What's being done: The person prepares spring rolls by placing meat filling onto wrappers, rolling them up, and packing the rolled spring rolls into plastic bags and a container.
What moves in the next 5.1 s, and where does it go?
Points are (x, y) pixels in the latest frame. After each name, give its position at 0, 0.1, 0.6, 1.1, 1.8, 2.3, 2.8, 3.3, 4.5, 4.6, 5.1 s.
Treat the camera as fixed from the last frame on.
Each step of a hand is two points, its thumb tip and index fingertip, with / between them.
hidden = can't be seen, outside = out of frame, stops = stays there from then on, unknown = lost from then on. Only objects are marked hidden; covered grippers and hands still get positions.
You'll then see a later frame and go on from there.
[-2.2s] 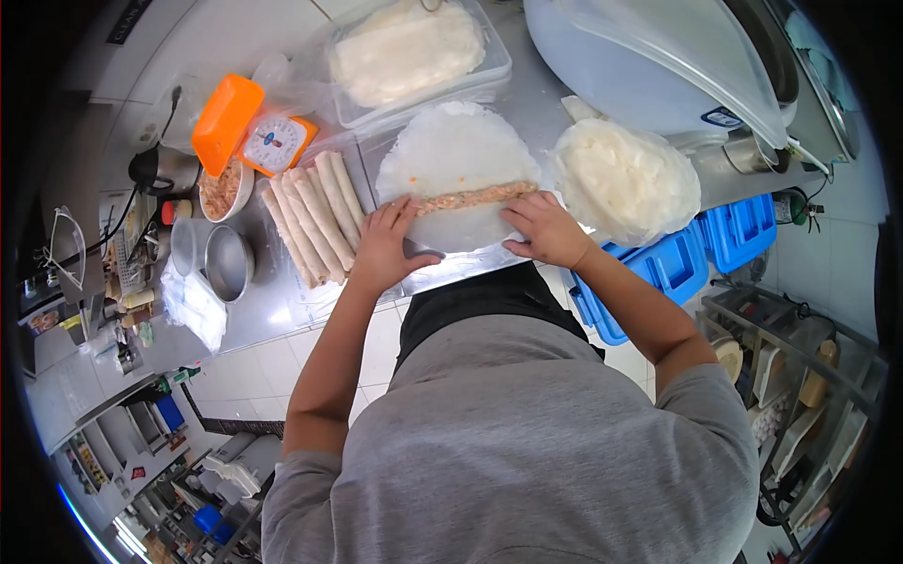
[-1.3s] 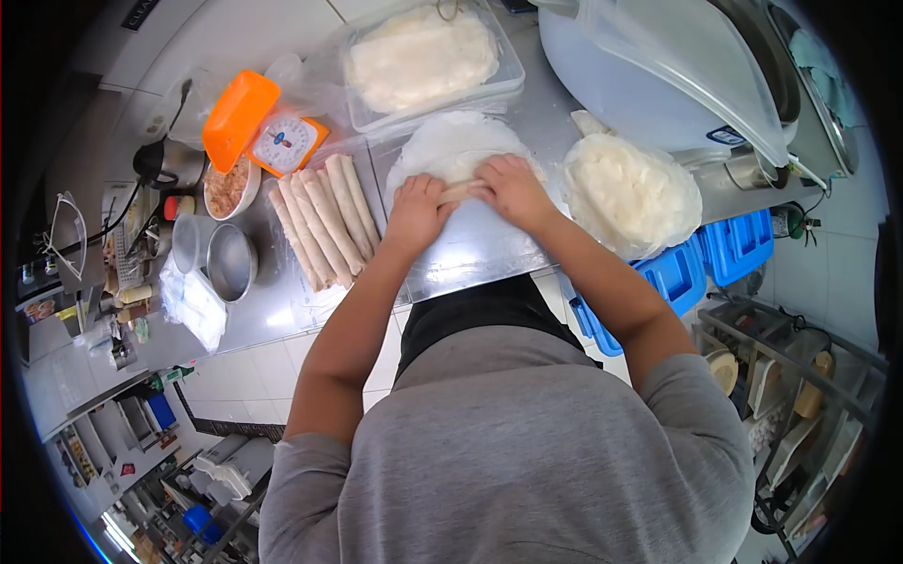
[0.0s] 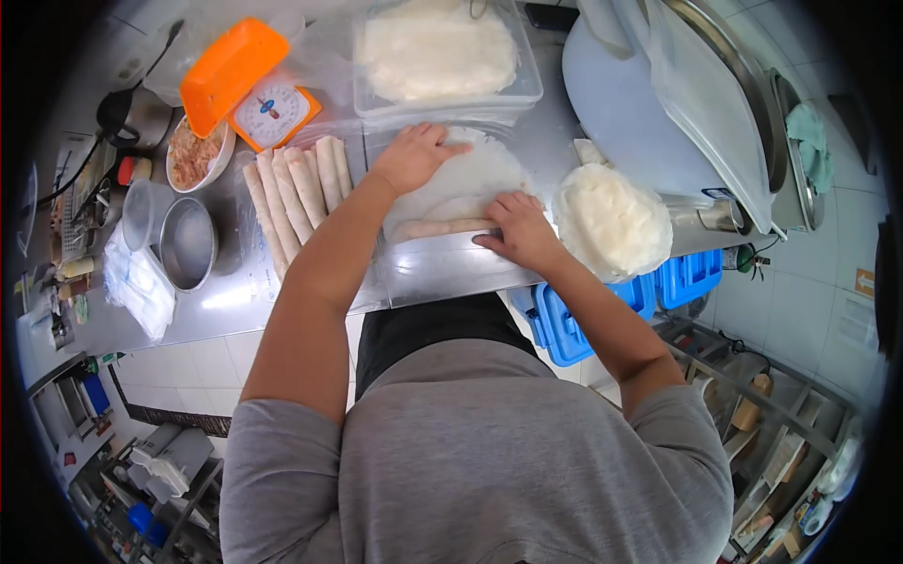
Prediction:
spring roll (wrapper with meat filling): (460, 216) (466, 218) (484, 227) (470, 242) (389, 208) (389, 208) (433, 244) (462, 240) (482, 226) (443, 249) (458, 242)
left hand: (439, 155)/(463, 148) (447, 157)/(466, 142) (472, 220)/(470, 199) (431, 270)/(421, 255) (242, 329)/(234, 310) (222, 326)/(217, 310) (390, 259)/(392, 241) stops
right hand: (480, 241)/(489, 216) (480, 240)/(487, 216) (479, 249)/(484, 229) (507, 249)/(514, 232) (208, 281)/(189, 240) (175, 164)/(178, 212) (429, 234)/(435, 183) (458, 184)/(475, 133) (403, 251)/(401, 203) (419, 220)/(432, 166) (471, 227)/(493, 169)

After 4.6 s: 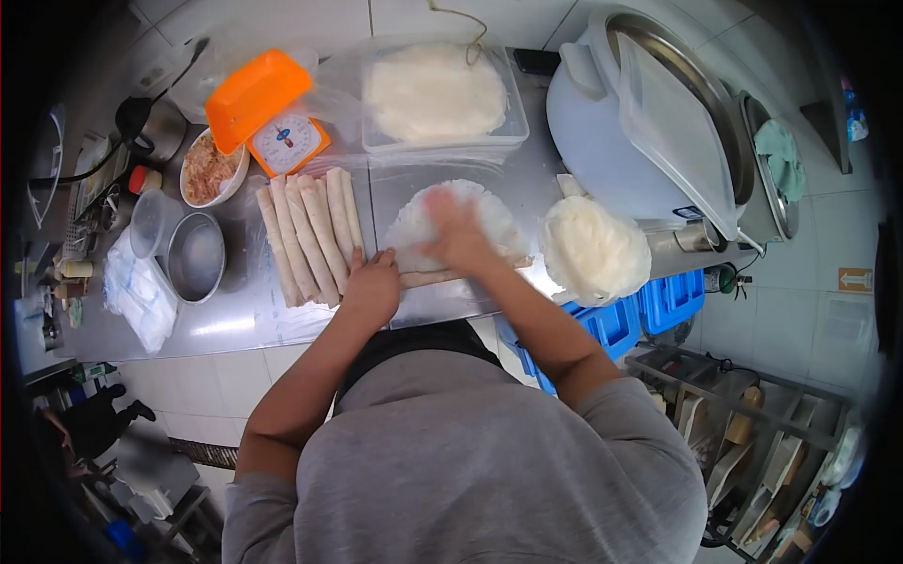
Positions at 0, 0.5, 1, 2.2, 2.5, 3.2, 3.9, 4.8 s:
spring roll (wrapper with meat filling): (440, 272) (454, 267) (438, 264) (442, 270) (434, 274) (478, 270) (479, 268) (473, 255)
left hand: (393, 285)/(391, 269) (392, 282)/(392, 271) (397, 274)/(397, 256) (388, 282)/(402, 268) (391, 284)/(398, 271) (459, 282)/(462, 263) (423, 275)/(416, 263) (421, 258)/(416, 255)
right hand: (418, 249)/(430, 200) (464, 255)/(485, 203) (427, 201)/(439, 167) (471, 217)/(488, 224) (421, 263)/(427, 216) (466, 293)/(468, 263) (515, 266)/(516, 259) (517, 247)/(517, 242)

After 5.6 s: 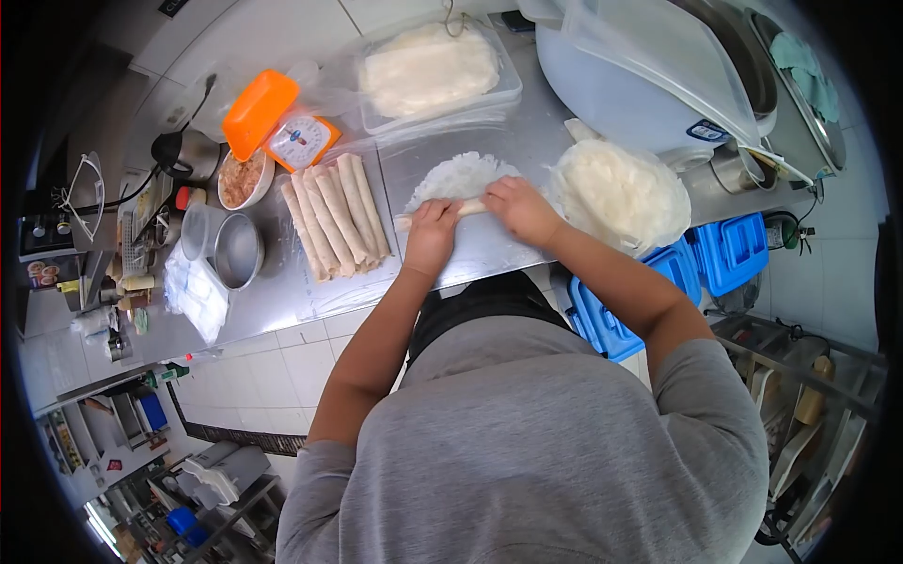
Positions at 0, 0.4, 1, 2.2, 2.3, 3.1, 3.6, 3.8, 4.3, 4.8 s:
spring roll (wrapper with meat filling): (468, 204) (467, 202) (471, 191) (461, 169) (459, 166) (400, 161) (284, 182) (241, 218) (218, 263) (211, 261)
left hand: (458, 219)/(460, 203) (435, 219)/(431, 214) (457, 210)/(459, 189) (465, 202)/(458, 171) (467, 196)/(456, 161) (368, 110)/(366, 139) (327, 166)/(320, 181) (282, 231)/(275, 237) (246, 292)/(243, 276) (222, 284)/(221, 277)
right hand: (496, 211)/(487, 201) (505, 203)/(498, 195) (494, 202)/(485, 191) (481, 195)/(465, 168) (477, 189)/(464, 161) (431, 157)/(426, 140) (277, 235)/(263, 179) (224, 256)/(233, 210) (207, 268)/(201, 260) (185, 287)/(198, 255)

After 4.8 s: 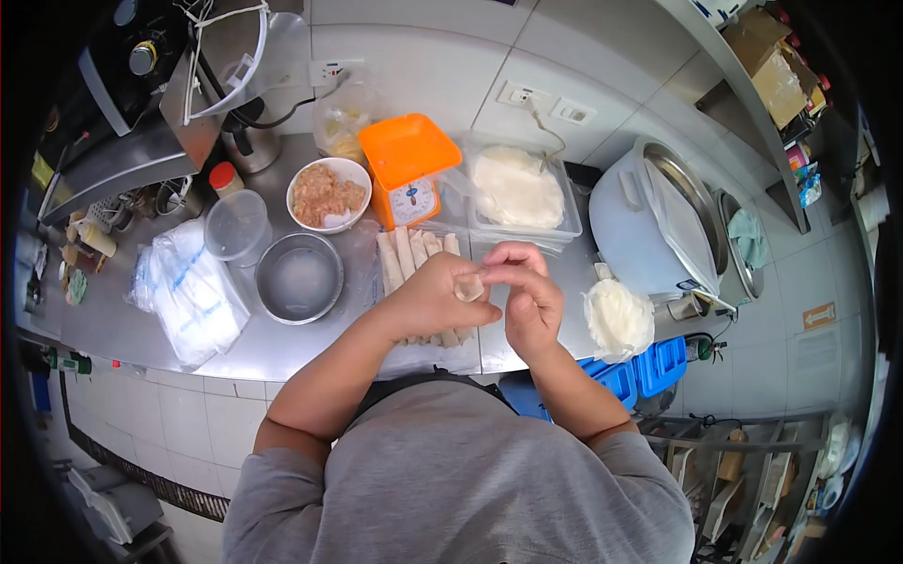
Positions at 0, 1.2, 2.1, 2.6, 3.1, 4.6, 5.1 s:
spring roll (wrapper with meat filling): (467, 289) (468, 267) (465, 269) (477, 274) (572, 266) (601, 277) (576, 286)
left hand: (495, 318)/(475, 310) (502, 277)/(487, 277) (502, 281)/(483, 275) (524, 255)/(493, 275) (587, 221)/(566, 210) (608, 291)/(597, 288) (593, 295)/(583, 296)
right hand: (510, 307)/(483, 279) (469, 301)/(474, 254) (457, 301)/(469, 263) (547, 258)/(525, 257) (571, 283)/(548, 272) (650, 260)/(602, 270) (588, 322)/(586, 286)

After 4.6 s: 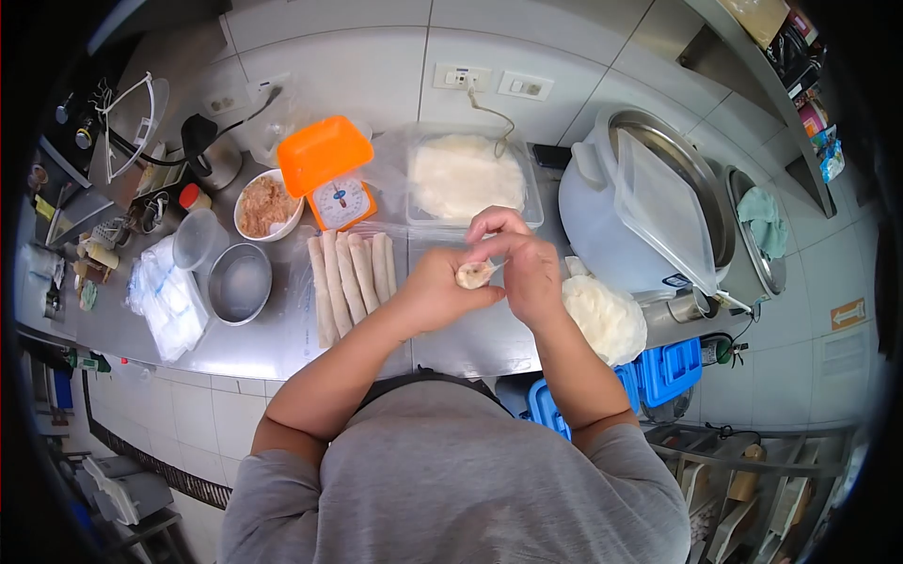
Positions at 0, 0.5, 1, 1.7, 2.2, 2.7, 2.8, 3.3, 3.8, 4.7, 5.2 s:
spring roll (wrapper with meat filling): (473, 276) (434, 306) (439, 336) (368, 400) (407, 364) (389, 284) (414, 292) (424, 326) (341, 408) (164, 290) (257, 275)
left hand: (500, 294)/(485, 290) (480, 300)/(468, 301) (493, 303)/(462, 308) (495, 315)/(469, 314) (487, 328)/(468, 321) (466, 250)/(445, 250) (479, 267)/(456, 270) (485, 314)/(459, 307) (480, 345)/(459, 330) (439, 307)/(417, 314) (321, 206)/(342, 234)
right hand: (527, 248)/(472, 266) (441, 337)/(449, 289) (518, 323)/(476, 289) (485, 354)/(463, 291) (455, 369)/(451, 308) (472, 285)/(473, 255) (489, 285)/(480, 246) (498, 302)/(462, 271) (528, 284)/(449, 305) (403, 332)/(399, 281) (363, 303)/(365, 277)

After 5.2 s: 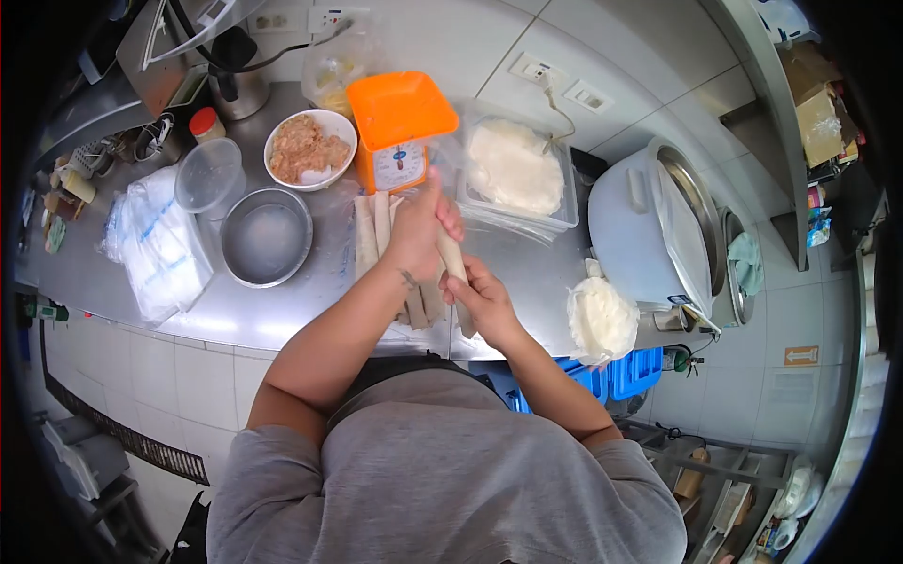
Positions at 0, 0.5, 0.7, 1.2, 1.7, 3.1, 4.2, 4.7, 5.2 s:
spring roll (wrapper with meat filling): (451, 259) (434, 251) stops
clear plastic bag: (159, 250) (159, 250) (159, 250) (159, 250) (153, 246) (489, 289) (539, 285) (536, 297) (524, 300)
left hand: (429, 172)/(449, 209) (418, 268)/(407, 223) (432, 267)/(420, 217) (242, 227)/(223, 209) (161, 246)/(148, 267) (410, 225)/(396, 167) (486, 249)/(467, 242) (505, 312)/(506, 277) (411, 262)/(385, 253)
right hand: (449, 284)/(445, 254) (429, 265)/(431, 240) (442, 270)/(440, 257) (465, 278)/(464, 263) (404, 251)/(401, 238) (586, 213)/(577, 193) (617, 289)/(620, 275) (608, 301)/(622, 287) (541, 297)/(550, 276)

